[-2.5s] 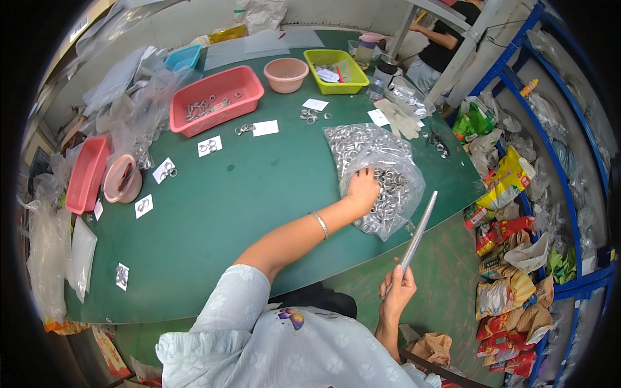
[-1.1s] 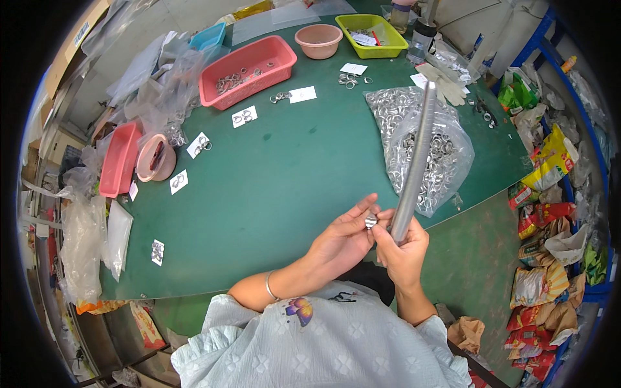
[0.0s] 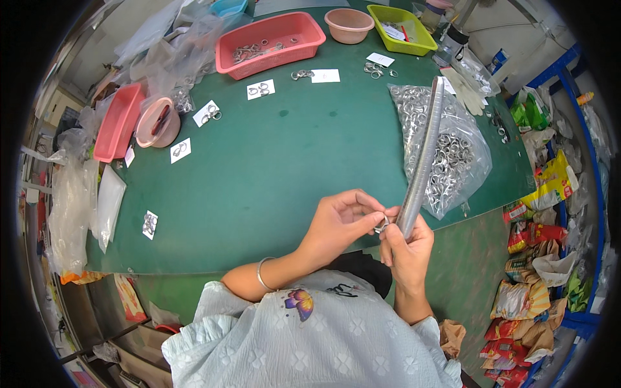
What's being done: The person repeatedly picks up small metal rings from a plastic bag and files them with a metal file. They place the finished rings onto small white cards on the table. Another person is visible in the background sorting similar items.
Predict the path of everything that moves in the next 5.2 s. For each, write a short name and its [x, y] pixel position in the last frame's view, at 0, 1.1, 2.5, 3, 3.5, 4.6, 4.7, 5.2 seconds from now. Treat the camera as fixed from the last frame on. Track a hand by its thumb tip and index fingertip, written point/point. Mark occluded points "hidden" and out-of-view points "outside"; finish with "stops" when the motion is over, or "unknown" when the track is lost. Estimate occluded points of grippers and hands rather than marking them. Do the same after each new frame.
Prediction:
tapered metal ring-sizing rod: [422, 167] [372, 218] [344, 233] [343, 236] [342, 239] [342, 231] stops
silver metal ring: [380, 224] [307, 182] [344, 232] [345, 235] [345, 239] [343, 230] [342, 228] [338, 230]
left hand: [379, 218]/[384, 208] [314, 201]/[315, 170] [344, 247]/[351, 222] [347, 253]/[353, 224] [346, 257]/[353, 228] [343, 246]/[347, 215] [345, 245]/[348, 214] [342, 249]/[342, 220]
right hand: [389, 221]/[386, 214] [400, 248]/[402, 235] [378, 266]/[389, 243] [377, 268]/[391, 243] [376, 271]/[389, 246] [373, 265]/[387, 240] stops

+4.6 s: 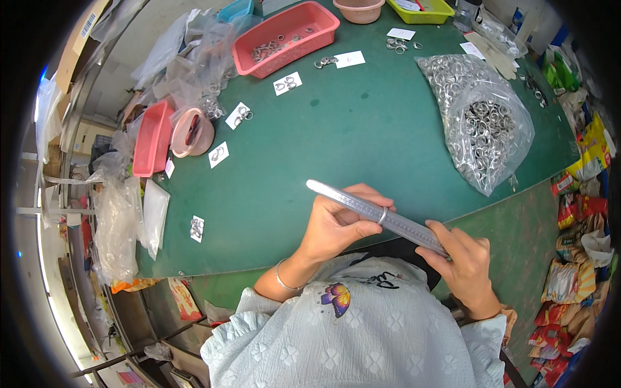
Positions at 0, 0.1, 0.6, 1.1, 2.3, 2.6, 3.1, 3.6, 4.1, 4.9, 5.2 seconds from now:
tapered metal ring-sizing rod: [384, 217] [384, 216] [380, 218] [380, 219] [373, 214] [375, 210] [409, 191] [406, 193] [402, 186] [403, 176] [509, 190]
silver metal ring: [383, 216] [382, 215] [378, 217] [379, 218] [371, 216] [370, 208] [313, 177] [319, 177] [279, 182] hidden hidden
left hand: [384, 234]/[386, 200] [386, 233]/[388, 199] [382, 237]/[382, 206] [385, 238]/[386, 208] [370, 229]/[373, 205] [366, 213]/[372, 198] [293, 185]/[320, 161] [297, 170]/[327, 168] [279, 182]/[275, 176] [229, 207]/[216, 202] [428, 191]/[432, 178]
right hand: [419, 251]/[432, 224] [419, 249]/[432, 222] [419, 250]/[430, 224] [416, 250]/[428, 224] [407, 251]/[415, 226] [408, 247]/[419, 224] [428, 237]/[432, 219] [426, 239]/[425, 225] [419, 221]/[414, 219] [414, 211]/[409, 210] [498, 213]/[487, 202]

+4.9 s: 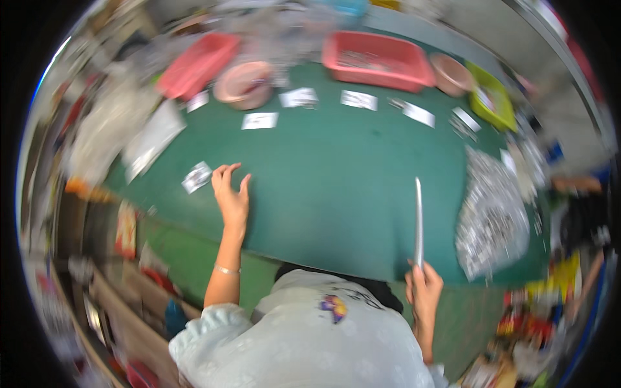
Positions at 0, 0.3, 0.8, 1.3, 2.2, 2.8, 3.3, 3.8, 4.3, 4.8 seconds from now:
tapered metal ring-sizing rod: [419, 236] [491, 283] [492, 295] [497, 273] [471, 233] [427, 263] [414, 259] [411, 258] stops
silver metal ring: hidden hidden hidden [479, 261] [435, 233] [425, 249] [426, 270] [421, 265] [418, 270] [422, 271]
left hand: [247, 178]/[238, 166] [435, 257]/[443, 249] [483, 226]/[482, 224] [480, 253]/[479, 254] [434, 238]/[438, 228] [422, 264]/[431, 243] [423, 286]/[431, 263] [417, 277]/[424, 258] [415, 285]/[424, 263] [419, 286]/[427, 263]
right hand: [415, 268]/[409, 264] [476, 296]/[470, 285] [478, 309]/[472, 299] [472, 290]/[471, 282] [451, 271]/[448, 259] [437, 300]/[446, 284] [423, 299]/[440, 281] stops

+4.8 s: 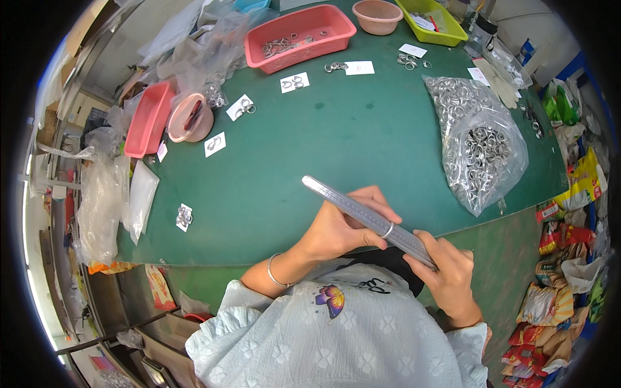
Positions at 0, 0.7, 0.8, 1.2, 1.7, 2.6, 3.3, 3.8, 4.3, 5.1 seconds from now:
tapered metal ring-sizing rod: [374, 221] [324, 180] [321, 179] [325, 210] [351, 206] [353, 218] [350, 217] [333, 213] [344, 201] [349, 202]
silver metal ring: [388, 231] [338, 191] [332, 195] [328, 223] [353, 211] [343, 213] [339, 213] [335, 220] [341, 212] [347, 213]
left hand: [389, 250]/[393, 220] [349, 200]/[347, 182] [340, 206]/[335, 189] [330, 236]/[328, 213] [349, 222]/[358, 204] [333, 221]/[353, 206] [331, 224]/[348, 203] [334, 233]/[339, 211] [341, 221]/[343, 204] [345, 220]/[351, 209]
right hand: [408, 257]/[420, 231] [361, 230]/[361, 203] [361, 224]/[360, 199] [364, 242]/[357, 222] [392, 248]/[388, 225] [388, 261]/[375, 230] [383, 267]/[372, 230] [383, 253]/[367, 228] [382, 243]/[375, 219] [384, 244]/[376, 230]

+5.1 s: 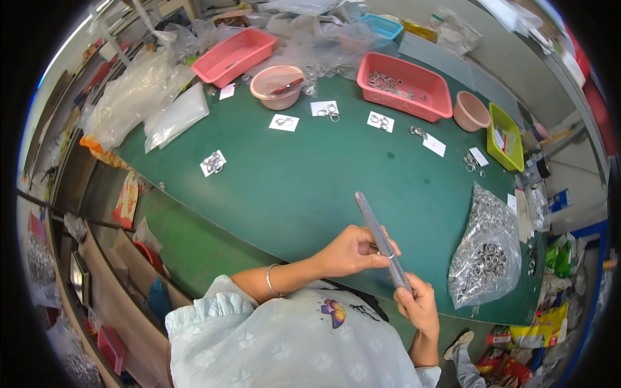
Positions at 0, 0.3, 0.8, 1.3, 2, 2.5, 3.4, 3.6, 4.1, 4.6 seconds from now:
tapered metal ring-sizing rod: [385, 247] [388, 249] [389, 244] [369, 249] [371, 254] [372, 255] [405, 236] [399, 234] [395, 244] [403, 250]
silver metal ring: [390, 256] [392, 257] [387, 244] [378, 257] [381, 261] [382, 262] [357, 220] [355, 219] [283, 135] hidden
left hand: [387, 260]/[394, 254] [387, 263]/[397, 253] [386, 251]/[395, 241] [375, 268]/[386, 258] [377, 268]/[387, 263] [376, 268]/[387, 265] [361, 229]/[365, 211] [361, 227]/[365, 211] [290, 138]/[285, 129] [294, 134]/[293, 123]
right hand: [394, 293]/[392, 279] [396, 289]/[396, 278] [402, 284]/[382, 289] [384, 295]/[388, 279] [385, 301]/[386, 285] [385, 303]/[386, 289] [404, 277]/[395, 277] [401, 273]/[389, 274] [393, 272]/[387, 273] [397, 273]/[392, 272]

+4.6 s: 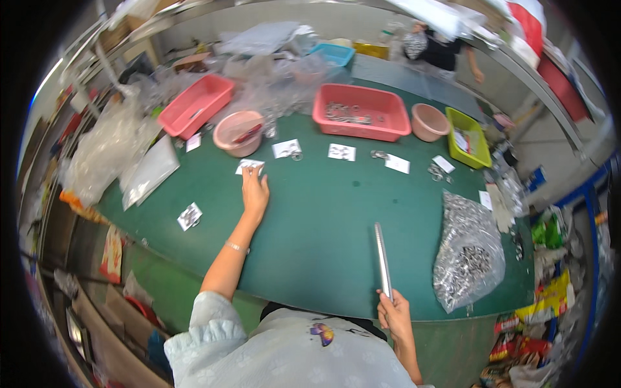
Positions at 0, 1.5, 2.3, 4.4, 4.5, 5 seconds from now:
tapered metal ring-sizing rod: [384, 272] [469, 312] [465, 305] [449, 286] stops
left hand: [264, 177]/[261, 167] [444, 279]/[450, 270] [449, 277]/[449, 271] [451, 273]/[456, 270] stops
right hand: [382, 294]/[378, 293] [451, 319]/[449, 317] [444, 314]/[442, 311] [425, 297]/[427, 294] stops

